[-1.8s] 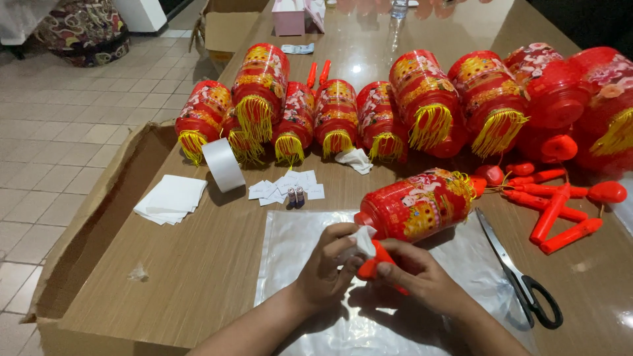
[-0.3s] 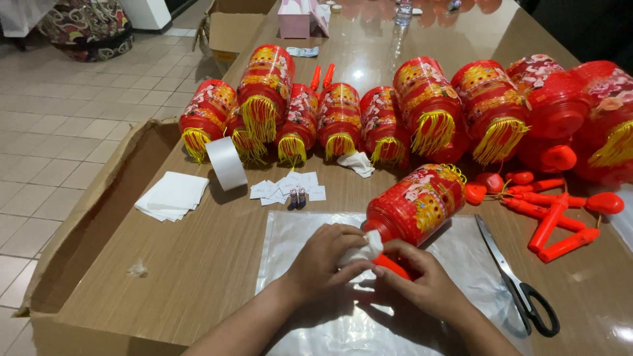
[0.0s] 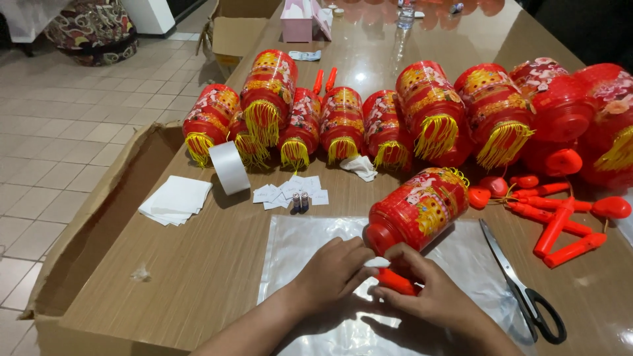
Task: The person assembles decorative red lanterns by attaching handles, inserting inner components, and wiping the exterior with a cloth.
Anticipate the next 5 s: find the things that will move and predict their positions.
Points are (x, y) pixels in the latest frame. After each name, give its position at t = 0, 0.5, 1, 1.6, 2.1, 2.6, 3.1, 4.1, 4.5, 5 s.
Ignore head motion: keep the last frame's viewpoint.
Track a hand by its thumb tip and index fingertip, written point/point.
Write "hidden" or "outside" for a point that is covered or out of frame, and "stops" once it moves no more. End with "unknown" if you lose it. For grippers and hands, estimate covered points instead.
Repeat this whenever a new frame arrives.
red plastic stick handle: (396, 282) (378, 268) (384, 272) (387, 283) (367, 291) (394, 274) (381, 279) (375, 271) (382, 247) (381, 258)
crumpled white wiping tissue: (376, 263) hidden hidden hidden hidden (375, 264) hidden hidden (328, 231) (342, 242)
left hand: (374, 270)/(377, 261) (357, 246)/(334, 264) (366, 255)/(341, 269) (376, 278)/(356, 279) (373, 267)/(340, 277) (381, 283)/(367, 263) (373, 253)/(337, 278) (356, 243)/(339, 269) (340, 221)/(331, 243) (353, 238)/(330, 254)
right hand: (379, 289)/(384, 267) (389, 268)/(382, 272) (381, 281)/(382, 266) (373, 289)/(376, 276) (373, 289)/(377, 304) (385, 273)/(387, 279) (378, 291)/(379, 272) (379, 280)/(370, 265) (388, 266)/(386, 252) (384, 270)/(384, 262)

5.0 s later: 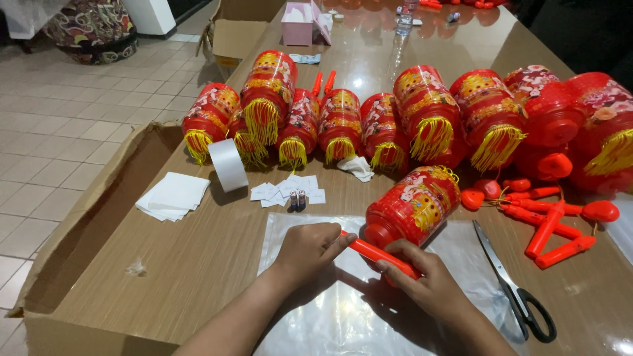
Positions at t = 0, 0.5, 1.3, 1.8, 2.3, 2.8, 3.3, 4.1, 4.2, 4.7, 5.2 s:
red plastic stick handle: (378, 255) (374, 240) (395, 247) (378, 250) (372, 255) (384, 243) (373, 242) (369, 287) (370, 298) (407, 317) (407, 317)
red heart-shaped plastic pendant: (391, 280) (381, 268) (356, 262) (342, 259) (338, 251) (340, 248) (341, 245) (341, 253) (341, 253) (365, 272) (390, 258)
crumpled white wiping tissue: (340, 238) (356, 251) (368, 250) (355, 241) (341, 232) (345, 225) (341, 221) (317, 194) (330, 203) (363, 256) (385, 250)
left hand: (351, 235)/(327, 250) (358, 253)/(367, 242) (374, 267)/(372, 239) (351, 241)/(329, 246) (345, 231)/(330, 242) (344, 229)/(345, 217) (339, 224)/(344, 230) (310, 197)/(316, 206) (319, 200)/(323, 210) (367, 262)/(359, 264) (379, 271)/(396, 241)
right hand: (381, 266)/(380, 259) (386, 257)/(380, 244) (414, 235)/(387, 221) (388, 260)/(389, 251) (376, 267)/(365, 264) (386, 260)/(386, 242) (394, 249)/(381, 252) (375, 294)/(377, 283) (377, 315)/(380, 301) (377, 264)/(372, 262) (425, 226)/(388, 224)

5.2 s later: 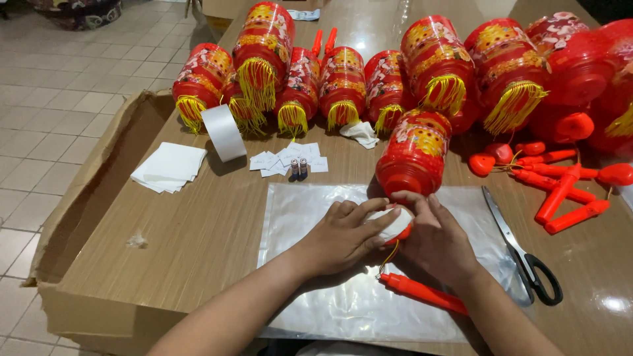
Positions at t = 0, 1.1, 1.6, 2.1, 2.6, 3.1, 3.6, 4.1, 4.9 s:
red heart-shaped plastic pendant: (398, 229) (388, 229) (396, 235) (387, 236) (389, 231) (381, 214) (386, 230) (377, 238) (373, 251)
crumpled white wiping tissue: (392, 222) (382, 215) (386, 223) (387, 219) (386, 220) (388, 223) (376, 211) (367, 213) hidden
left hand: (385, 243)/(404, 213) (376, 223)/(377, 216) (378, 231)/(383, 220) (379, 232)/(383, 223) (386, 243)/(388, 226) (381, 234)/(381, 223) (380, 227)/(378, 208) (372, 214)/(363, 219) (382, 244)/(351, 241)
right hand: (435, 196)/(395, 195) (405, 235)/(389, 206) (385, 234)/(384, 218) (378, 254)/(379, 214) (396, 231)/(384, 205) (408, 212)/(383, 203) (406, 210)/(381, 206) (385, 236)/(378, 220) (371, 255)/(375, 234)

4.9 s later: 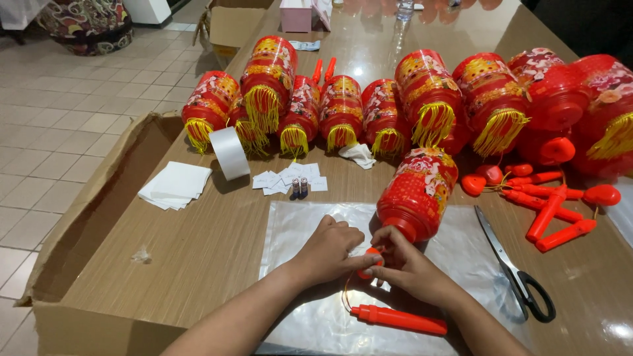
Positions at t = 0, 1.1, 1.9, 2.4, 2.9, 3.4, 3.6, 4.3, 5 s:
red decorated lantern with yellow tassel: (418, 195) (418, 195) (418, 195) (417, 197) (413, 198) (387, 243) (389, 244) (388, 244) (391, 238)
red heart-shaped plastic pendant: (370, 263) (372, 250) (366, 263) stops
crumpled white wiping tissue: hidden (361, 254) (352, 223) (358, 215) (361, 206) (356, 211) (353, 209) (345, 205) (341, 205)
left hand: (379, 258)/(349, 256) (383, 264)/(353, 259) (345, 220)/(341, 233) (356, 220)/(352, 230) (352, 223)/(355, 211) (362, 230)/(361, 217) (354, 223)/(354, 210) (347, 215)/(344, 209) (347, 219)/(344, 211)
right hand: (368, 269)/(372, 248) (370, 274)/(369, 242) (402, 288)/(382, 243) (442, 188)/(464, 184) (448, 188)/(444, 184) (401, 246)/(400, 202) (397, 250)/(396, 205) (394, 258)/(396, 200) (391, 279)/(393, 208)

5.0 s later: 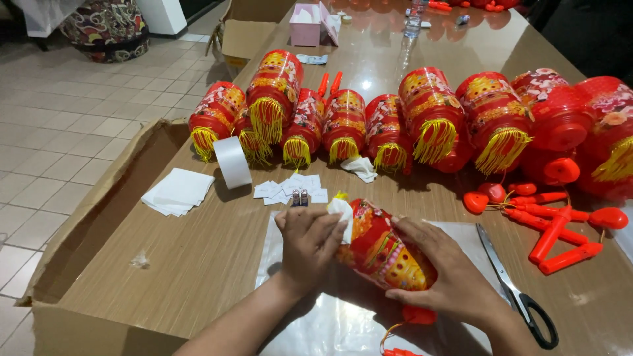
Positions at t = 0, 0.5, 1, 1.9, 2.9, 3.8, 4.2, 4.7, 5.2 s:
red decorated lantern with yellow tassel: (386, 252) (378, 266) (379, 261) (406, 223) (393, 261) (401, 240) (390, 262) (393, 249) (413, 216)
crumpled white wiping tissue: (341, 217) (340, 232) (342, 217) (337, 210) (344, 216) (352, 219) (341, 226) (352, 237) (363, 247)
left hand: (347, 231)/(344, 223) (347, 223)/(343, 222) (339, 223)/(342, 227) (330, 212)/(329, 213) (342, 214)/(341, 218) (345, 225)/(345, 219) (350, 218)/(349, 222) (346, 236)/(355, 231) (363, 241)/(368, 237)
right hand: (390, 294)/(393, 222) (396, 309)/(385, 244) (399, 311)/(390, 238) (416, 268)/(430, 200) (411, 309)/(401, 233) (412, 280)/(410, 216) (406, 302)/(391, 242) (409, 293)/(401, 227) (419, 261)/(437, 197)

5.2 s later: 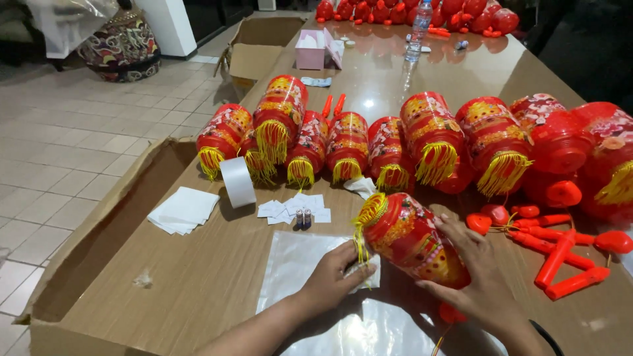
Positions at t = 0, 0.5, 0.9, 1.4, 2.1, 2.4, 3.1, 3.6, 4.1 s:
red decorated lantern with yellow tassel: (415, 240) (410, 249) (411, 254) (395, 267) (403, 264) (396, 270) (405, 259) (402, 259) (384, 264)
crumpled white wiping tissue: (366, 272) (323, 223) (333, 219) (344, 233) (344, 242) (335, 239) (340, 242) (340, 241) (345, 250)
left hand: (366, 266)/(371, 261) (329, 233)/(330, 229) (322, 227)/(324, 225) (342, 246)/(344, 240) (344, 245)/(343, 246) (339, 237)/(338, 239) (341, 240)/(341, 243) (339, 242)/(340, 244) (349, 266)/(345, 254)
right hand: (422, 287)/(440, 221) (419, 298)/(423, 232) (437, 304)/(444, 230) (413, 315)/(411, 245) (417, 306)/(420, 238) (411, 314)/(409, 245) (417, 305)/(422, 235) (413, 304)/(419, 235) (403, 301)/(412, 236)

